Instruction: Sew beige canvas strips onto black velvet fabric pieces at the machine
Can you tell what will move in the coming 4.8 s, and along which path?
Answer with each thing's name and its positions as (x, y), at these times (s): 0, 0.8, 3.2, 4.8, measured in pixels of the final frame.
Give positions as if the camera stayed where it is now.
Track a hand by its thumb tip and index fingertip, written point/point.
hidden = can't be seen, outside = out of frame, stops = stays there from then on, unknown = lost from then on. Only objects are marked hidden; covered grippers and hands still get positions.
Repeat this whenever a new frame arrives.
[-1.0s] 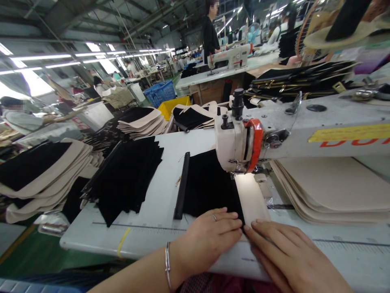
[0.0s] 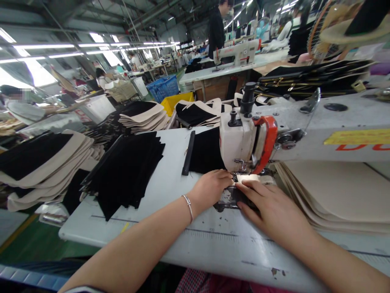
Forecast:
beige canvas panel: (338, 189) (338, 189) (343, 188) (253, 263)
left hand: (228, 185)/(235, 185) (225, 181)/(233, 182) (139, 198)/(139, 182) (235, 224)/(240, 203)
right hand: (244, 203)/(238, 186) (243, 200)/(237, 183) (317, 203)/(313, 185) unknown

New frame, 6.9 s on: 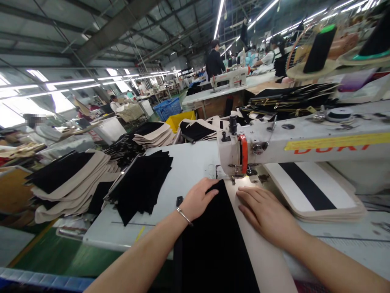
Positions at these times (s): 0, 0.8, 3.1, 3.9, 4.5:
beige canvas panel: (259, 244) (262, 246) (254, 217) (248, 193) (244, 184)
black velvet piece with zipper: (212, 248) (218, 238) (214, 209) (210, 178) (208, 163)
left hand: (217, 191)/(221, 185) (230, 189)/(233, 187) (244, 264)/(250, 250) (237, 219)/(241, 218) (230, 193)/(236, 194)
right hand: (244, 208)/(238, 195) (241, 211)/(236, 191) (260, 266)/(250, 258) (250, 236)/(242, 216) (242, 208)/(237, 194)

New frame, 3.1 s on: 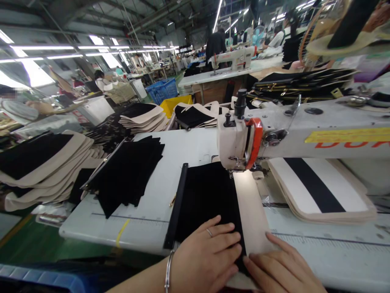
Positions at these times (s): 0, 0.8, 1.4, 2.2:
beige canvas panel: (251, 216) (246, 189) (242, 178) (243, 176)
black velvet piece with zipper: (207, 208) (205, 171) (203, 154) (202, 149)
left hand: (238, 267)/(245, 251) (232, 217)/(237, 215) (226, 187)/(232, 188) (222, 179)/(230, 179)
right hand: (256, 271)/(245, 261) (245, 234)/(238, 213) (238, 204)/(234, 188) (237, 195)/(233, 181)

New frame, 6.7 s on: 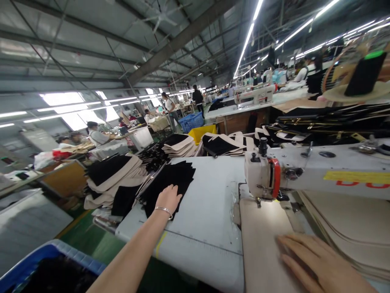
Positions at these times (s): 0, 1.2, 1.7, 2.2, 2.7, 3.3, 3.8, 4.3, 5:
beige canvas panel with striped face: hidden (282, 277) (287, 282) (300, 286) (302, 290) (293, 273) (300, 281) (289, 256) (279, 223)
black velvet piece with zipper: (166, 185) (211, 255) (223, 258) (246, 269) (246, 271) (239, 258) (240, 259) (237, 240) (235, 202)
left hand: (180, 194)/(179, 187) (230, 209)/(224, 203) (236, 202)/(237, 200) (254, 207)/(258, 207) (258, 217)/(264, 215) outside outside/(287, 281) (275, 288)/(283, 271) (264, 258)/(273, 259)

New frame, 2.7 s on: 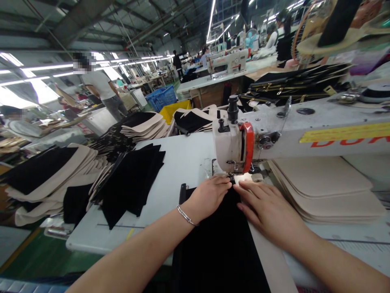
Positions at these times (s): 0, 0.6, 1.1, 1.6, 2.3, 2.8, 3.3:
beige canvas panel with striped face: (267, 251) (260, 239) (266, 248) (257, 224) (249, 195) (245, 184) (243, 178)
black velvet piece with zipper: (218, 248) (210, 239) (211, 242) (209, 221) (206, 182) (203, 166) (202, 154)
left hand: (229, 192)/(235, 188) outside/(254, 291) (242, 291)/(254, 252) (244, 261)/(251, 241) (234, 232)/(242, 229) (227, 200)/(236, 199) (226, 183)/(232, 183)
right hand: (242, 206)/(236, 189) outside/(259, 271) unknown

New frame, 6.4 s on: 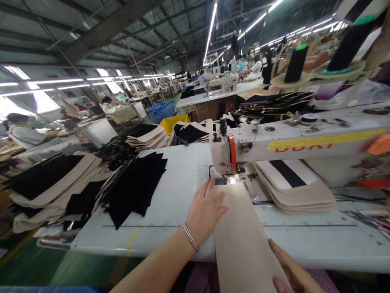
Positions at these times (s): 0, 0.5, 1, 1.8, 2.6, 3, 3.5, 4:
beige canvas panel: (244, 243) (238, 233) (236, 226) (244, 229) (246, 233) (251, 234) (249, 231) (250, 235)
black velvet piece with zipper: (135, 186) (135, 186) (137, 178) (204, 246) (199, 239) (209, 238) (212, 236) (213, 237)
left hand: (228, 209)/(227, 194) (228, 198)/(231, 190) (155, 185)/(153, 180) (195, 189)/(192, 188) (209, 192)/(209, 191) (221, 186)/(220, 186) (225, 195)/(227, 191) (224, 196)/(227, 190)

